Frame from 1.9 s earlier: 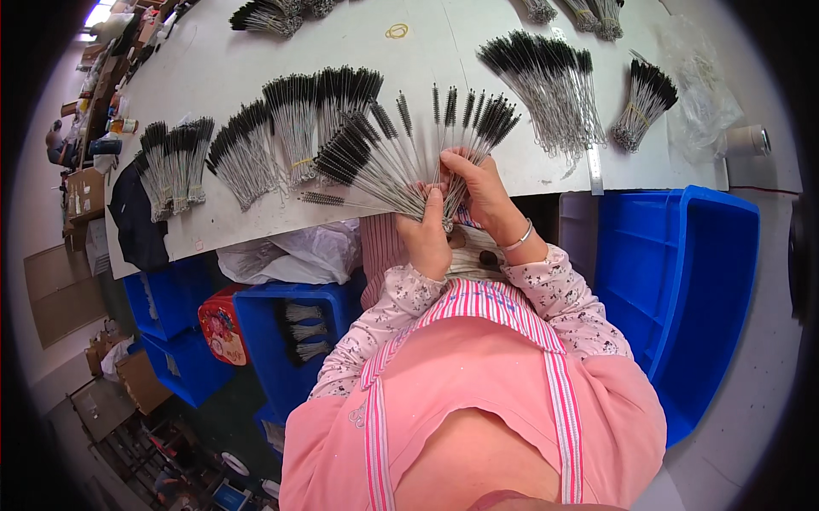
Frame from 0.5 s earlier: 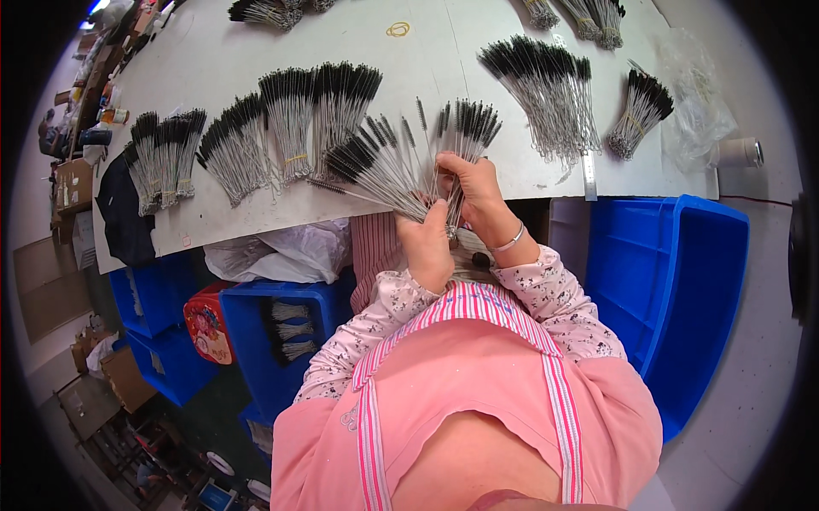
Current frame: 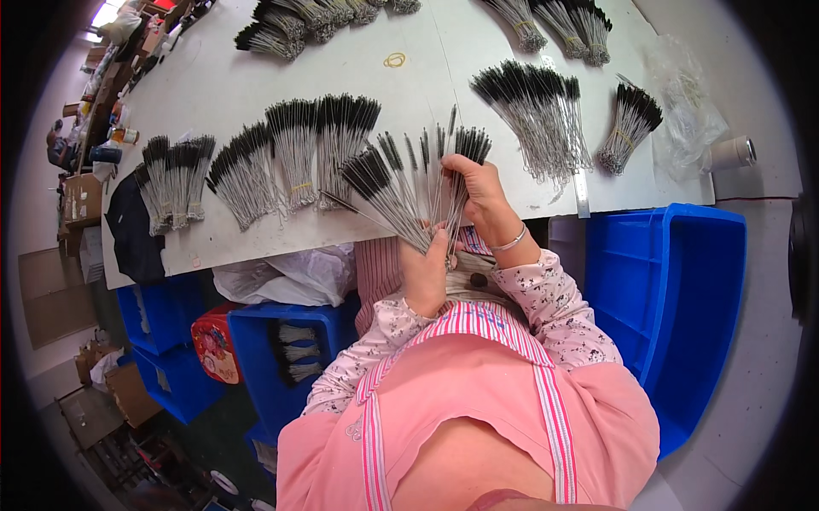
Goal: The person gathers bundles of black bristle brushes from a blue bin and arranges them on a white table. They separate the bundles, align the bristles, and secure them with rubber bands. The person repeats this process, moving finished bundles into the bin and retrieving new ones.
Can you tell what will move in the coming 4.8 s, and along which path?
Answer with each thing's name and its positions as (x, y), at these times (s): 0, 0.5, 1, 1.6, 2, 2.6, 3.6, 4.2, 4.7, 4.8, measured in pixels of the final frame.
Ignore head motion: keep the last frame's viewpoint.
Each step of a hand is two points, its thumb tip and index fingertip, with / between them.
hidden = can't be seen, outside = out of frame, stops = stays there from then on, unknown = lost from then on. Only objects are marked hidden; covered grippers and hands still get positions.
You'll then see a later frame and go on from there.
bundle of black bristle brushes: (416, 194) (402, 201) (393, 207) (404, 194) (404, 195) (404, 193) (405, 197) (404, 196) (407, 169) (405, 167)
single black bristle brush: (449, 143) (428, 134) (469, 109) (455, 176) (451, 171) (447, 152) (447, 152) (447, 152) hidden hidden
single black bristle brush: hidden hidden hidden hidden hidden hidden hidden hidden (518, 144) (508, 194)
left hand: (445, 233)/(435, 224) (439, 243)/(423, 233) (434, 241)/(419, 236) (444, 227)/(429, 218) (448, 228)/(433, 220) (450, 226)/(437, 222) (449, 227)/(440, 224) (451, 226)/(441, 224) (451, 216)/(444, 209) (445, 212)/(432, 200)
right hand: (445, 160)/(446, 164) (427, 150)/(428, 152) (466, 115)/(469, 121) (453, 179)/(452, 185) (451, 170)/(451, 178) (503, 115)/(506, 117) (463, 136)/(464, 140) (480, 118)/(486, 124) (514, 140)/(511, 142) (499, 173)/(499, 172)

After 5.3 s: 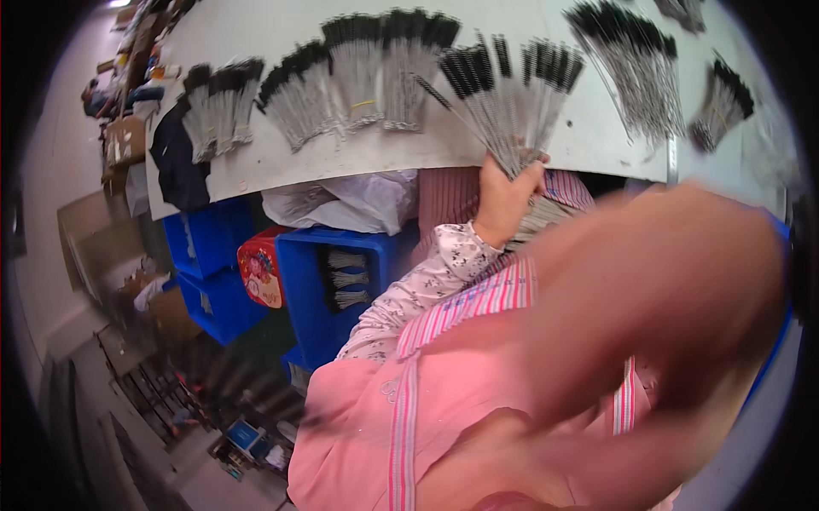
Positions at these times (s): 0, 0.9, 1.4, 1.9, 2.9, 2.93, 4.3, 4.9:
bundle of black bristle brushes: (509, 105) (491, 85) (505, 89) (503, 89) (511, 93) (511, 93) (525, 100) (529, 102)
left hand: (523, 164)/(511, 146) (497, 135)/(499, 125) (498, 130)/(492, 115) (484, 122)/(490, 118) (485, 125)/(491, 126) (487, 125)/(491, 126) (511, 132)/(494, 135) (424, 94)/(370, 78)
right hand: (486, 300)/(478, 281) (491, 97)/(487, 91) (501, 98)/(494, 96) (511, 94)/(499, 95) (494, 100)/(488, 93) (494, 100)/(488, 92) (501, 107)/(496, 99) (506, 100)/(506, 101)

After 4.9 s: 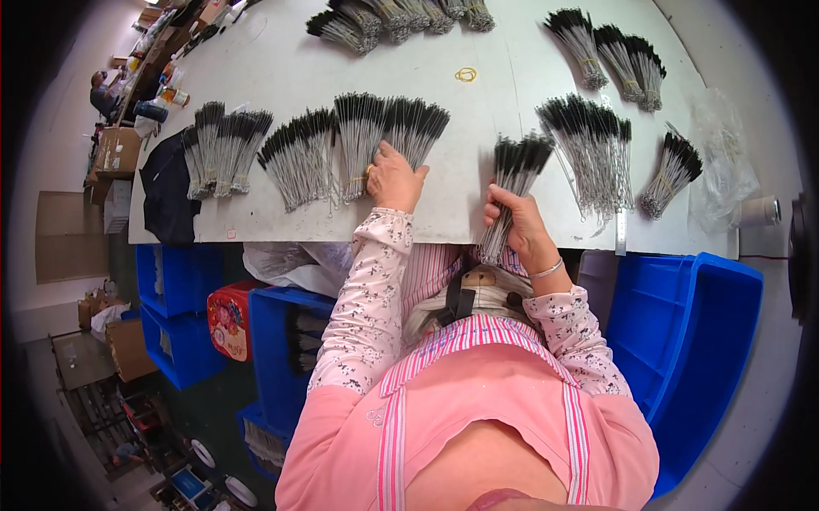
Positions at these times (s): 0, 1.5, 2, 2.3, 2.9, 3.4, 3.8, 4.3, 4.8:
bundle of black bristle brushes: (512, 188) (444, 198) (438, 204) (422, 205) (407, 204) (401, 209) (411, 210) stops
bundle of black bristle brushes: (409, 143) (481, 137) stops
left hand: (422, 169)/(380, 145) (468, 223)/(436, 201) (464, 257)/(458, 240) (454, 250)/(452, 238) (441, 255)/(439, 233) (434, 258)/(428, 235) (438, 257)/(433, 238) (442, 258)/(429, 233) (446, 258)/(433, 235)
right hand: (493, 185)/(492, 186) (438, 211)/(449, 203) (427, 204)/(426, 196) (431, 198)/(424, 194) (440, 192)/(432, 194) (432, 197)/(422, 200) (437, 200)/(434, 200) (430, 209)/(427, 202) (440, 200)/(435, 196)

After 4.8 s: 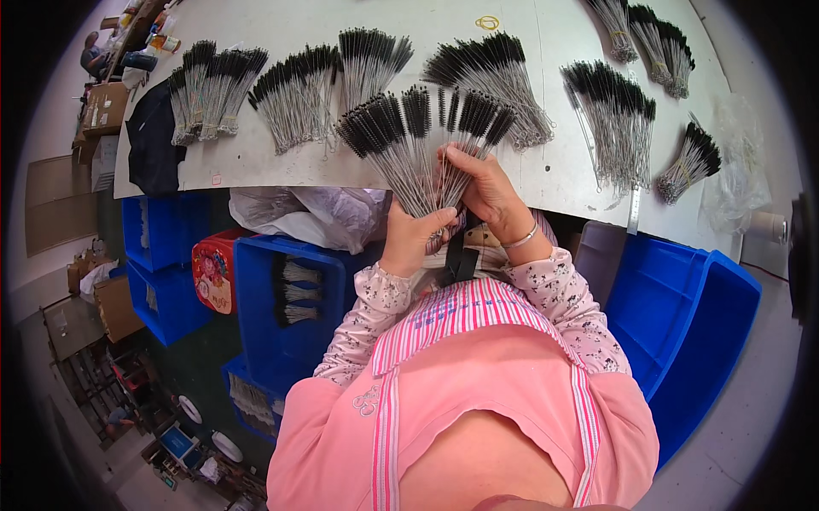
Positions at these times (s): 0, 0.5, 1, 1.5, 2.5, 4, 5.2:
bundle of black bristle brushes: (422, 156) (429, 155) (434, 152) (444, 153) (460, 149) (496, 91) (448, 121)
bundle of black bristle brushes: (502, 84) (502, 84) (502, 84) (502, 84) (502, 84) (455, 87) (430, 124)
left hand: (451, 213)/(438, 186) (453, 213)/(445, 191) (449, 203)/(451, 189) (456, 211)/(452, 176) (458, 193)/(430, 182) (490, 110)/(488, 108) (443, 77)/(477, 77)
right hand: (451, 148)/(445, 143) (441, 155)/(436, 148) (455, 145)/(443, 144) (456, 151)/(445, 148) (460, 154)/(455, 142) (486, 104)/(515, 109) (436, 157)/(434, 100)

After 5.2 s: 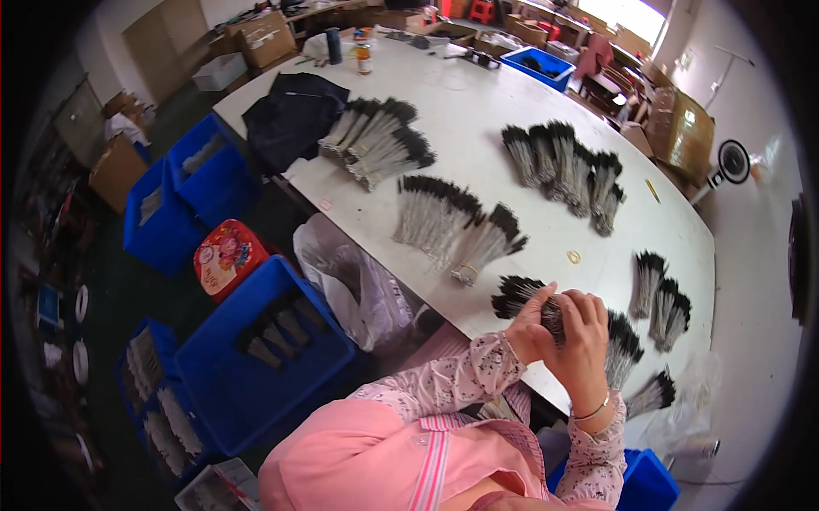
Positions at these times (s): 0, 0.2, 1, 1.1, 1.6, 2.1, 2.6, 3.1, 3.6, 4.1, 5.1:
bundle of black bristle brushes: (548, 310) (533, 299) (528, 297) (524, 301) (496, 372) (471, 358) (460, 348) (467, 326) (466, 342) (465, 341) (446, 272)
bundle of black bristle brushes: (537, 307) (526, 301) (521, 298) (520, 301) (508, 372) (487, 357) (477, 344) (474, 324) (474, 341) (472, 342) (449, 273)
yellow rubber band: (573, 257) (573, 257) (573, 257) (573, 257) (573, 257) (570, 255) (567, 254) (515, 283) (482, 314) (510, 320) hidden
left hand: (551, 283)/(570, 295) (542, 272)/(562, 269) (520, 271)/(557, 286) (520, 283)/(547, 308) (492, 389)/(519, 355) (477, 368)/(480, 355) (466, 356)/(469, 343) (480, 317)/(494, 296) (471, 347)/(491, 325) (476, 351)/(488, 328) (465, 291)/(462, 264)
right hand: (540, 326)/(562, 298) (532, 296)/(544, 286) (526, 272)/(538, 279) (534, 272)/(542, 277) (508, 322)/(512, 322) (562, 253)/(559, 254) (569, 255)/(573, 256) (523, 280)/(525, 277) (488, 313)/(488, 308) (552, 323)/(535, 312) (514, 340)/(503, 342)

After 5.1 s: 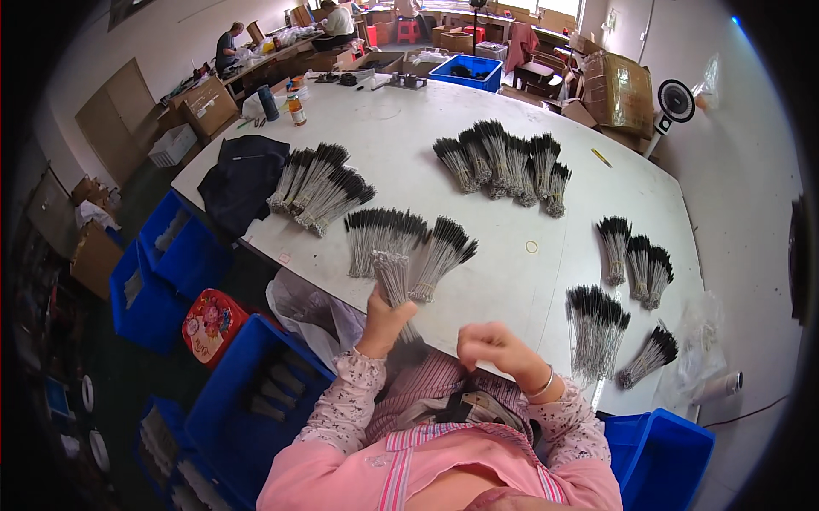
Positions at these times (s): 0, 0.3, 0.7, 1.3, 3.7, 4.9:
bundle of black bristle brushes: (397, 294) (446, 328) (446, 324) (439, 341) (468, 341) (461, 324)
bundle of black bristle brushes: (397, 294) (446, 328) (446, 324) (439, 341) (468, 341) (461, 324)
yellow rubber band: hidden hidden (485, 294) (468, 336) (469, 309) (443, 300)
left hand: (419, 307)/(411, 284) (459, 326)/(447, 297) (459, 326)/(448, 297) (448, 356)/(457, 332) (480, 329)/(482, 319) (454, 311)/(470, 291)
right hand: (468, 341)/(462, 346) (474, 288)/(474, 265) (468, 305)/(468, 283) (457, 308)/(464, 309) (494, 306)/(488, 289) (524, 353)/(504, 312)

